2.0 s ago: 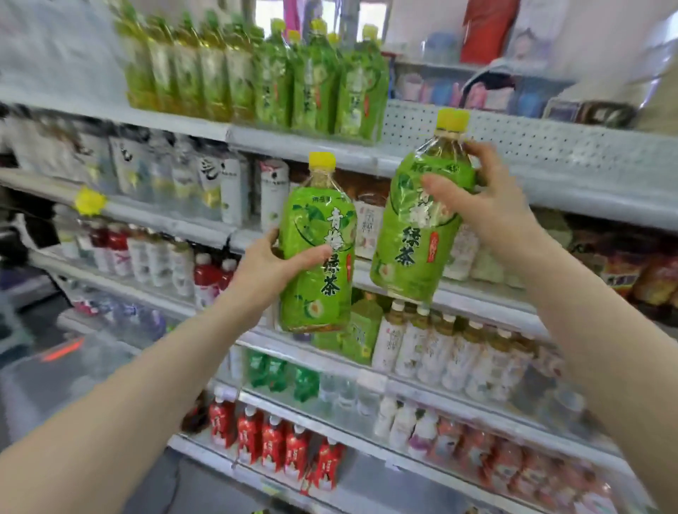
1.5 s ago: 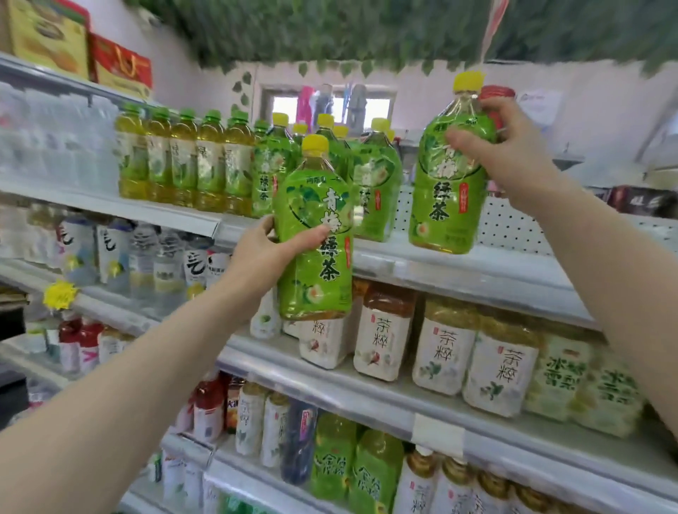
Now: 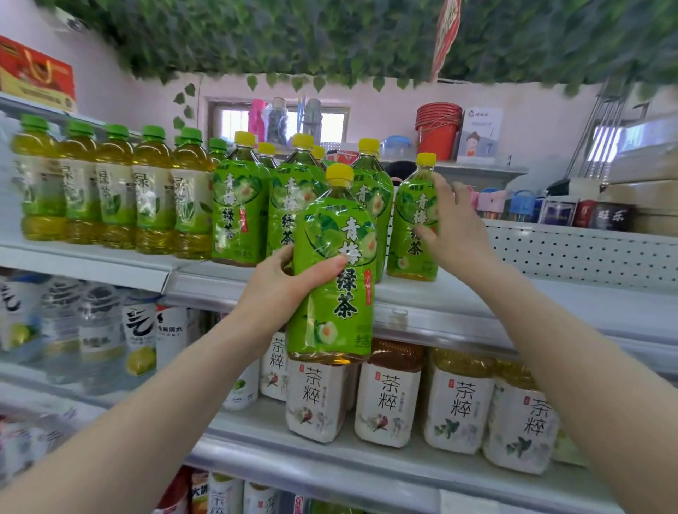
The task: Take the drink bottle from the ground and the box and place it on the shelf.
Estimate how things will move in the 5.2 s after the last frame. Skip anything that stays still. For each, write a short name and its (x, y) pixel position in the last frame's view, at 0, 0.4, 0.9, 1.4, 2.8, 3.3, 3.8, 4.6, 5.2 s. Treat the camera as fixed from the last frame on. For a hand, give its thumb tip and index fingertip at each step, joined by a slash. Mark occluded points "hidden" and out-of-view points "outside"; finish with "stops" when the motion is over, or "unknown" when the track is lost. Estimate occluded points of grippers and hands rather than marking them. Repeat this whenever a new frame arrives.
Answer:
yellow-capped green plum tea bottle: (334, 273) (383, 336) (463, 202) (430, 226) stops
left hand: (348, 264)/(329, 247) (404, 335)/(381, 303) (375, 247)/(377, 197) (366, 260)/(378, 199) (429, 295)/(428, 236) outside unknown
right hand: (413, 227)/(431, 174) (381, 275)/(398, 248) (458, 134)/(478, 131) (416, 196)/(452, 157) (511, 286)/(526, 222) outside unknown

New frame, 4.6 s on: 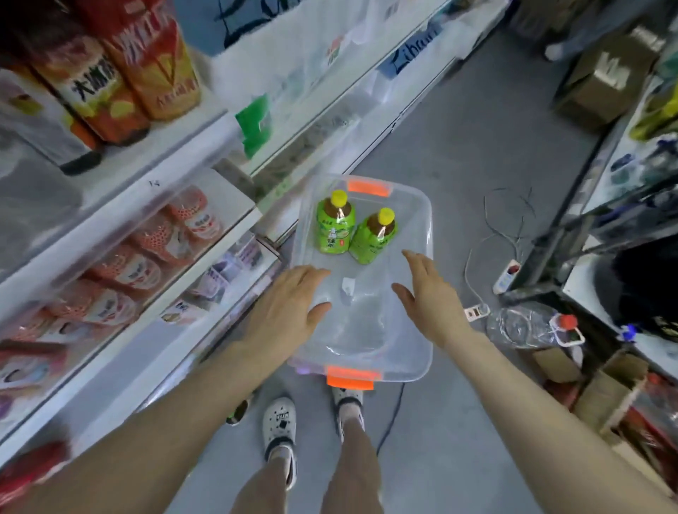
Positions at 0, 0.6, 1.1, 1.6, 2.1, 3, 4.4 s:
yellow-capped green plum tea bottle: (372, 237) (372, 234) (355, 276) (334, 289) (330, 311) hidden hidden
yellow-capped green plum tea bottle: (335, 224) (335, 224) (335, 224) (335, 221) (352, 261) outside hidden
left hand: (322, 308)/(323, 276) (350, 278)/(339, 253) (373, 287)/(338, 250) (351, 286)/(314, 264) (349, 309)/(308, 284) unknown
right hand: (398, 281)/(409, 249) (371, 230)/(376, 223) (359, 242)/(360, 236) (333, 240)/(342, 203) (342, 270)/(353, 239) unknown

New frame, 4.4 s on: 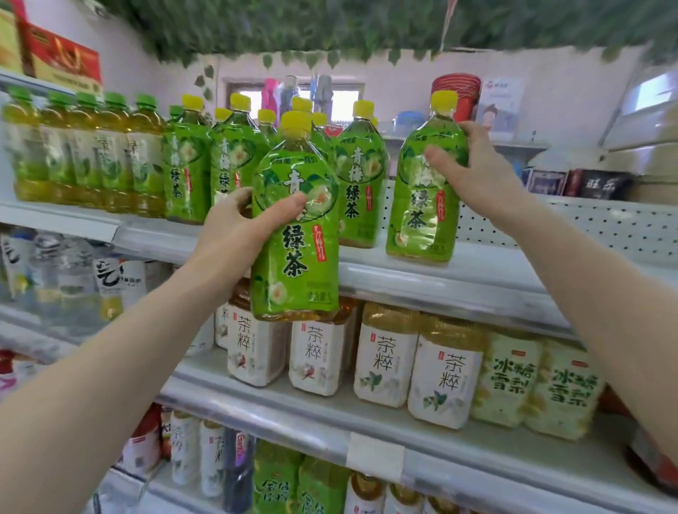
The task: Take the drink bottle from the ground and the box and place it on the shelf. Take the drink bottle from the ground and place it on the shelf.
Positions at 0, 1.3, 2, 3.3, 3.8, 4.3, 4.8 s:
yellow-capped green plum tea bottle: (296, 228) (348, 248) (436, 174) (411, 188) stops
yellow-capped green plum tea bottle: (427, 188) (373, 157) (373, 157) hidden hidden hidden hidden
left hand: (316, 202)/(288, 193) (368, 211)/(351, 204) (358, 221)/(357, 176) (359, 225)/(356, 186) (305, 267)/(313, 239) (233, 451)/(253, 412) outside
right hand: (417, 155)/(456, 121) (349, 251)/(366, 217) (424, 186)/(455, 148) (399, 234)/(410, 147) (373, 276)/(388, 233) outside/(350, 488) outside

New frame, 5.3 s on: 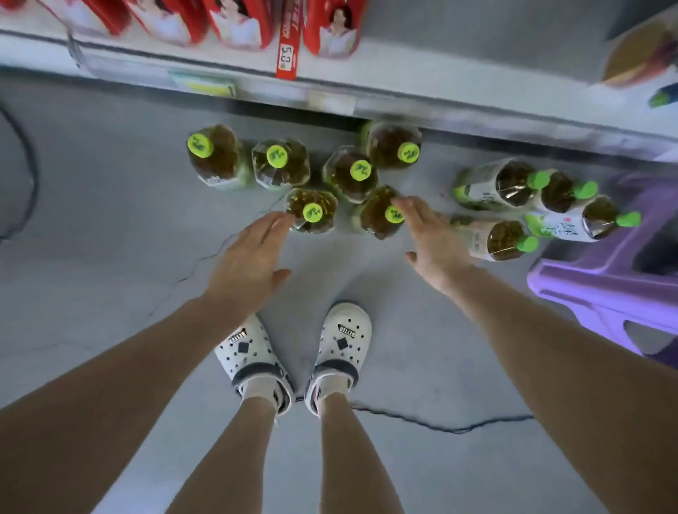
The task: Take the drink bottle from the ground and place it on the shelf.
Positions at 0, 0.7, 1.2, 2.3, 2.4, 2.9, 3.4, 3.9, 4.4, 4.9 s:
green-capped green tea bottle: (379, 213) (371, 223) (371, 230) hidden hidden hidden hidden hidden hidden hidden
left hand: (285, 275)/(288, 216) (298, 243)/(292, 195) (311, 242)/(292, 194) unknown
right hand: (405, 252)/(397, 194) (366, 246)/(395, 212) (362, 253)/(382, 217) unknown

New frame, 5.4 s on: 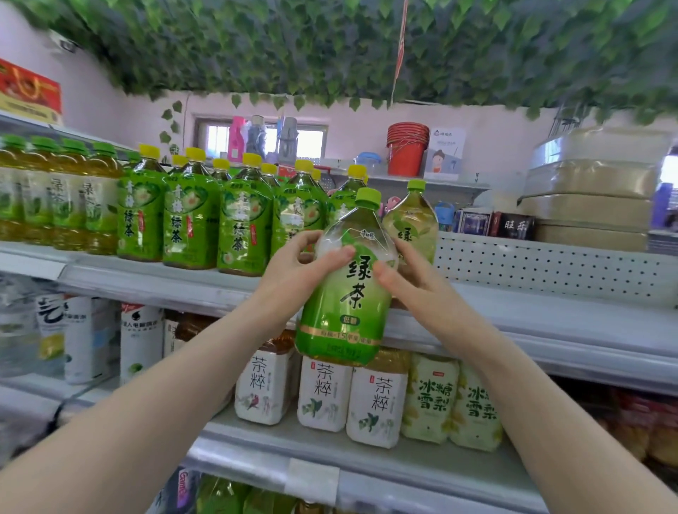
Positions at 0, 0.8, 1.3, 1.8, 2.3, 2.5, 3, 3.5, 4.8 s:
green-capped green tea bottle: (347, 286) (415, 236) (404, 245) (404, 245) (405, 243) (412, 234) stops
left hand: (353, 254)/(333, 238) (382, 286)/(375, 247) (389, 295)/(374, 260) (393, 283)/(372, 273) (362, 272)/(352, 258) (327, 275)/(326, 248) (206, 469)/(220, 426) outside outside
right hand: (375, 265)/(374, 234) (422, 220)/(440, 186) (401, 267)/(407, 197) (402, 268)/(407, 205) (407, 268)/(411, 212) (389, 283)/(397, 229) (318, 513)/(335, 450) outside outside

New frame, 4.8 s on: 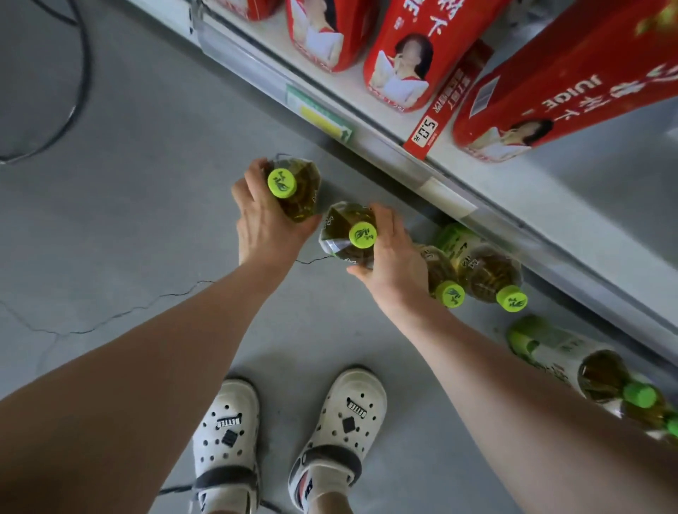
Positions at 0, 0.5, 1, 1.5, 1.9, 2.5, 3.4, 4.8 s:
green-capped green tea bottle: (349, 232) (349, 256) hidden hidden hidden hidden hidden hidden
green-capped green tea bottle: (292, 189) (219, 247) hidden hidden hidden hidden hidden hidden
left hand: (324, 214)/(269, 165) (231, 265)/(179, 226) unknown
right hand: (347, 271)/(373, 210) (330, 272)/(375, 236) unknown

